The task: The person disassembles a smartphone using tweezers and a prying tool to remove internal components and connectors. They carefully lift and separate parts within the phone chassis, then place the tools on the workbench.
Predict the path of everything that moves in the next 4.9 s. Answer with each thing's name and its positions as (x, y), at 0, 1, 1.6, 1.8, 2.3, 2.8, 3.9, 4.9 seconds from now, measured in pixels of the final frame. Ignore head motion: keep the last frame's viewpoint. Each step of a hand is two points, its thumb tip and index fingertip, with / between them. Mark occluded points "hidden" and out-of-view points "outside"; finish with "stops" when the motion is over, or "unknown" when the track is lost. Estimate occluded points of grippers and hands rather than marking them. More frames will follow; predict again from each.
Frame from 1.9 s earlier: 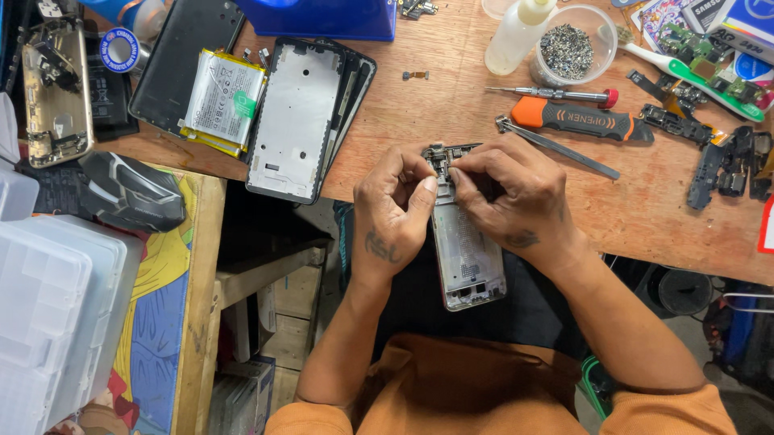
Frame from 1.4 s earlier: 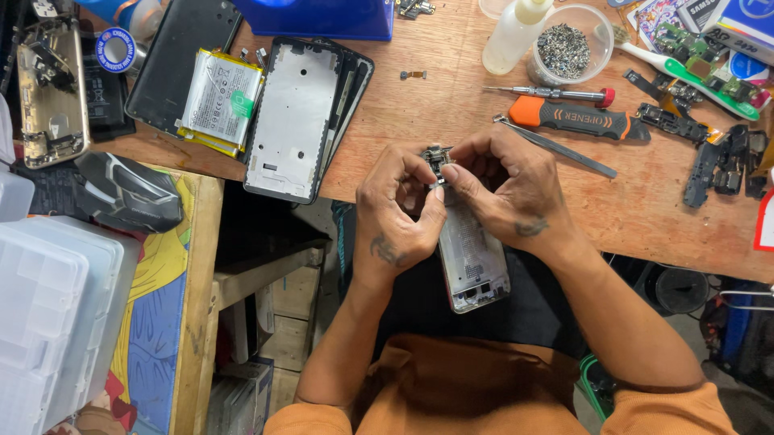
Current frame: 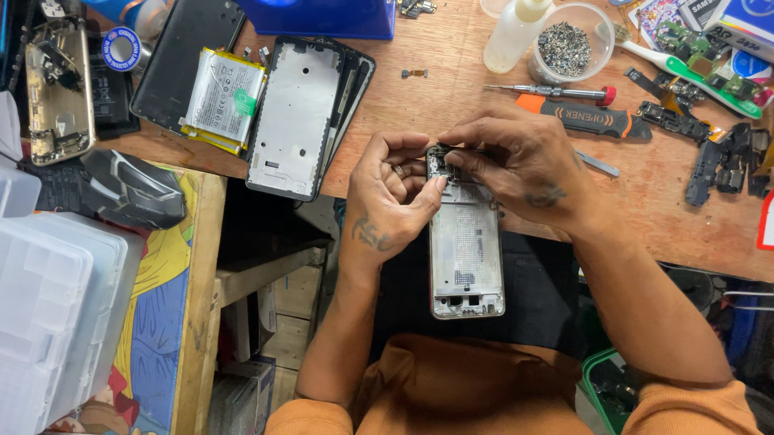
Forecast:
open silver smartphone chassis: (466, 232) (458, 229) (453, 232) (454, 231) (450, 227) (454, 229) (463, 227) (467, 230)
right hand: (449, 160)/(441, 137) (451, 167)/(460, 139) (450, 160)/(452, 138) (450, 158)/(456, 140) (447, 152)/(454, 129) (453, 151)/(452, 133) (461, 148)/(459, 130) (460, 146)/(460, 131)

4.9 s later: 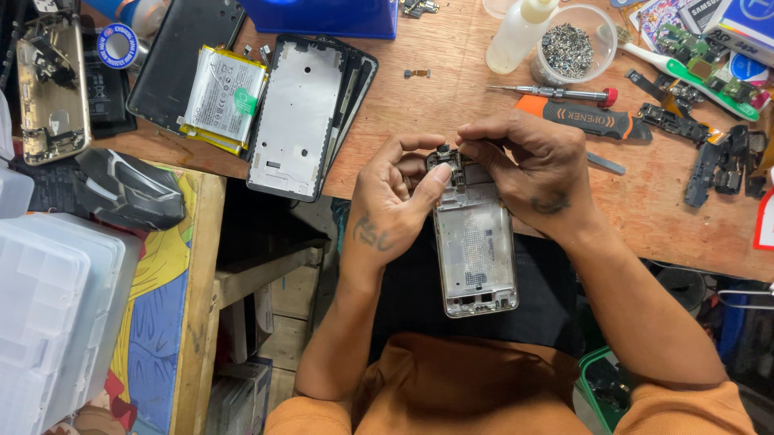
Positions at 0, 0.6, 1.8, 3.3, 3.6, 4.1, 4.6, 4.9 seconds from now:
open silver smartphone chassis: (472, 232) (477, 227) (476, 223) (469, 215) (470, 214) (470, 212) (478, 212) (476, 211)
metal tweezers: (600, 162) (600, 162) (524, 168) (472, 178) (473, 179) (473, 179) (481, 178) (480, 174)
right hand: (466, 147)/(466, 131) (579, 143)/(588, 129) (543, 188)/(539, 168) (509, 220)/(485, 181) (504, 210)/(484, 181) (503, 213)/(484, 183) (514, 197)/(491, 178) (517, 199)/(496, 178)

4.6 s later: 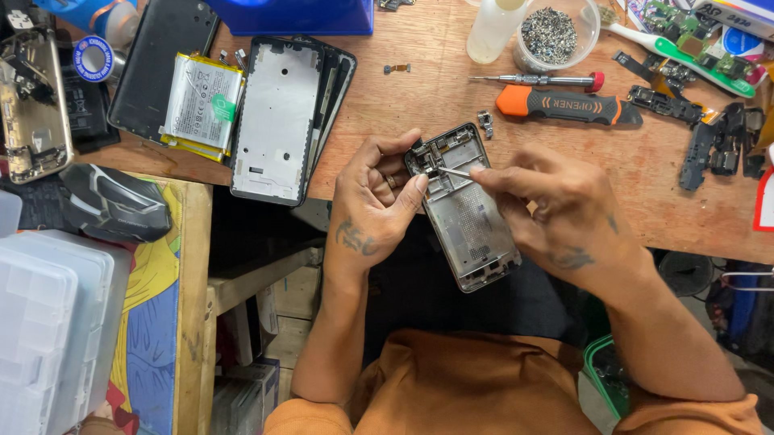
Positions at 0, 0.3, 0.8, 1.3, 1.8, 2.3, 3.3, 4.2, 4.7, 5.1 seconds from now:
open silver smartphone chassis: (462, 208) (461, 207) (457, 203) (454, 202) (452, 203) (445, 211) (435, 208) (434, 209) stops
metal tweezers: (461, 174) (459, 170) (456, 170) (452, 170) (449, 170) (449, 170) (432, 173) (468, 165) (443, 157) (441, 152)
left hand: (425, 176)/(418, 134) (423, 175)/(416, 134) (418, 172)/(412, 128) (418, 171)/(410, 128) (415, 173)/(407, 130) (410, 171)/(412, 129) (408, 169)/(398, 119) (413, 174)/(401, 121) stops
right hand: (497, 191)/(471, 173) (500, 193)/(477, 173) (485, 189)/(470, 169) (484, 198)/(466, 171) (479, 200)/(463, 174) (485, 184)/(462, 168) (468, 212)/(444, 174) (449, 180)/(455, 156) (426, 182)/(428, 151) (425, 179)/(431, 159)

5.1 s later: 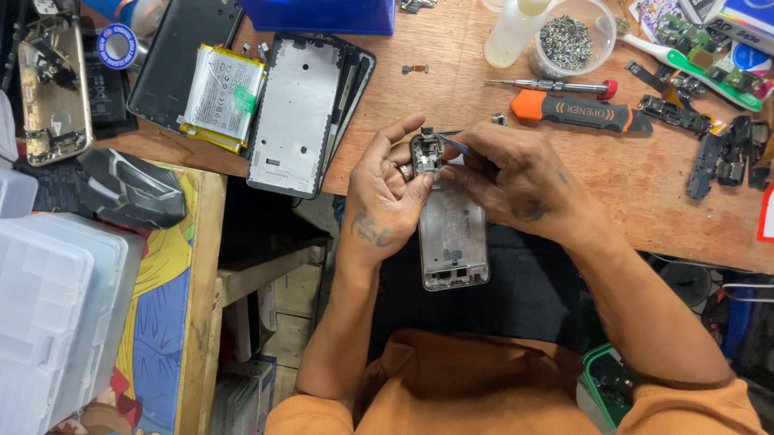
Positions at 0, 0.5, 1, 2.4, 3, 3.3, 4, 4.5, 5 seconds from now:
metal tweezers: (462, 149) (468, 155) (493, 147) (452, 173) stops
left hand: (431, 176)/(421, 114) (433, 177)/(419, 114) (434, 174)/(428, 123) (430, 173)/(417, 125) stops
right hand: (444, 175)/(452, 156) (448, 179)/(455, 162) (490, 167)/(480, 124) (482, 196)/(465, 173) stops

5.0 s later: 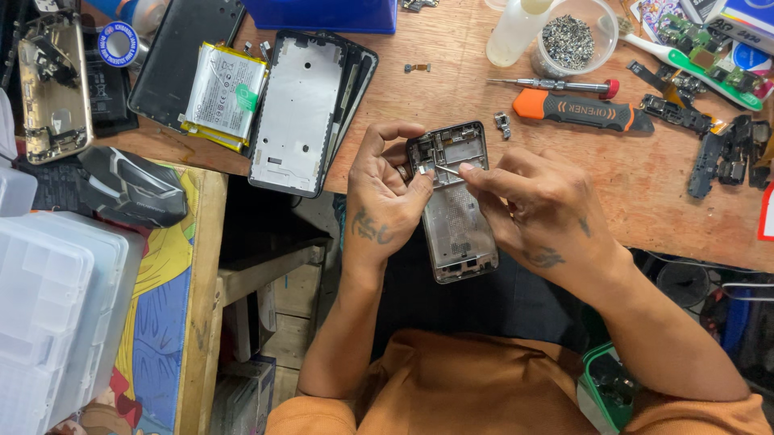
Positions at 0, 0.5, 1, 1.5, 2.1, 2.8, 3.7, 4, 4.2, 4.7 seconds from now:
metal tweezers: (452, 172) (458, 178) (463, 181) (461, 179) (480, 176) (443, 156) (437, 154) (433, 158) (432, 158) (425, 160)
left hand: (433, 170)/(420, 127) (409, 142)/(422, 134) (430, 157)/(418, 125) (425, 155)/(418, 130) (427, 158)/(432, 132) (422, 154)/(422, 121) (419, 166)/(419, 117) (418, 163)/(418, 117) stops
right hand: (479, 193)/(465, 175) (481, 199)/(471, 176) (482, 201)/(474, 179) (478, 205)/(471, 175) (484, 201)/(483, 168) (471, 180)/(452, 154) (464, 176)/(446, 153) (465, 181)/(445, 158) (460, 181)/(445, 159) (447, 192)/(436, 167)

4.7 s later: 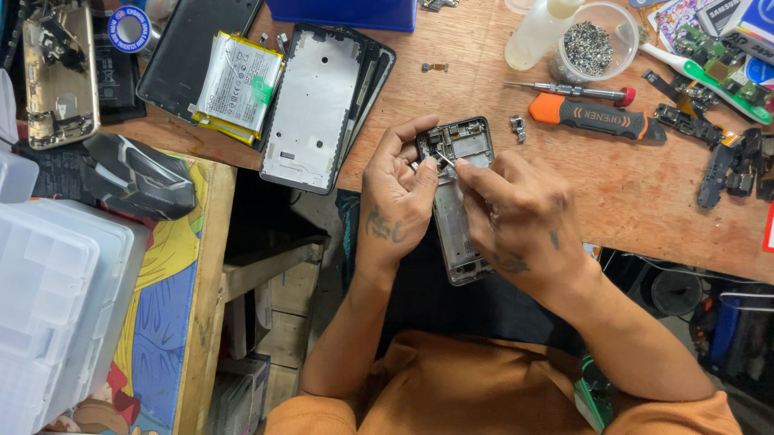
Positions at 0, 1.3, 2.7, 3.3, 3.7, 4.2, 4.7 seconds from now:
open silver smartphone chassis: (457, 202) (471, 200) (469, 215) (465, 221) (465, 220) (466, 238) (428, 192)
metal tweezers: (449, 161) (543, 148) (465, 142) (529, 153) (568, 159) (669, 166) (669, 166)
left hand: (435, 161)/(435, 117) (422, 146)/(430, 115) (443, 159)/(450, 132) (446, 159)/(459, 136) (444, 152)/(447, 118) (479, 156)/(494, 129) (510, 217)/(475, 117)
right hand: (469, 195)/(460, 169) (551, 158)/(551, 142) (507, 159)/(476, 138) (520, 160)/(476, 155) (576, 169)/(574, 152) (530, 170)/(523, 125) (520, 184)/(514, 149)

